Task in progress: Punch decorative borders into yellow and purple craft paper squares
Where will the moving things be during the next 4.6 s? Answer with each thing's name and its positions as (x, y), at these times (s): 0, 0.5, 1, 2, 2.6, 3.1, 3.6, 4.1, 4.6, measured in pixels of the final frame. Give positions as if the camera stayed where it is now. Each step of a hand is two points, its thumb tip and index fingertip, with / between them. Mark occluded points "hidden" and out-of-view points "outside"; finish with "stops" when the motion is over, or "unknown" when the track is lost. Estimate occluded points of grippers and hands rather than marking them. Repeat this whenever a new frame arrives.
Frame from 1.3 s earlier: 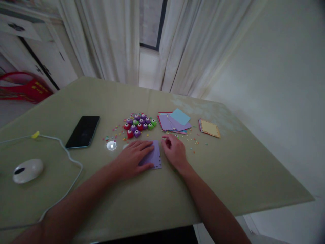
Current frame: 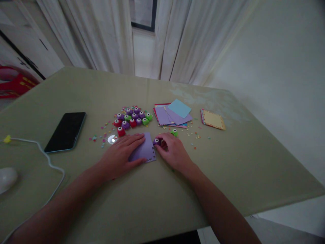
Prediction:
purple craft punch: (157, 142) (156, 143) (152, 144) stops
left hand: (145, 159)/(146, 138) (145, 159)/(146, 138) (144, 160)/(146, 139) (145, 160)/(147, 139) (144, 161)/(146, 139) (145, 160)/(147, 139) (146, 158)/(150, 139) (146, 157)/(155, 145) (145, 155)/(154, 146)
right hand: (157, 146)/(155, 140) (155, 147)/(154, 141) (154, 147)/(150, 143) (154, 149)/(150, 144) (154, 148)/(151, 143) (154, 148)/(150, 144) (155, 143)/(153, 139) (157, 138)/(158, 146) (154, 128)/(164, 147)

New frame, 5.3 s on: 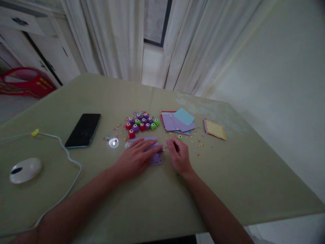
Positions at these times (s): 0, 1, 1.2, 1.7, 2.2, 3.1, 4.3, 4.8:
purple paper square with punched border: (152, 152) (153, 164) (153, 168) (149, 156) (146, 151) stops
purple craft punch: (161, 149) (172, 145) (172, 145) hidden hidden hidden hidden hidden
red craft punch: (132, 134) (132, 134) (131, 135) (163, 145) (159, 146) (161, 144) stops
left hand: (150, 155)/(161, 146) (151, 162)/(155, 157) (152, 172)/(155, 162) (149, 166)/(155, 149) (149, 159)/(152, 143) (150, 158)/(152, 143) unknown
right hand: (167, 139)/(168, 148) (141, 140)/(137, 135) (127, 138)/(128, 133) (163, 145)/(158, 143) (160, 148)/(155, 145) (161, 145)/(158, 143) stops

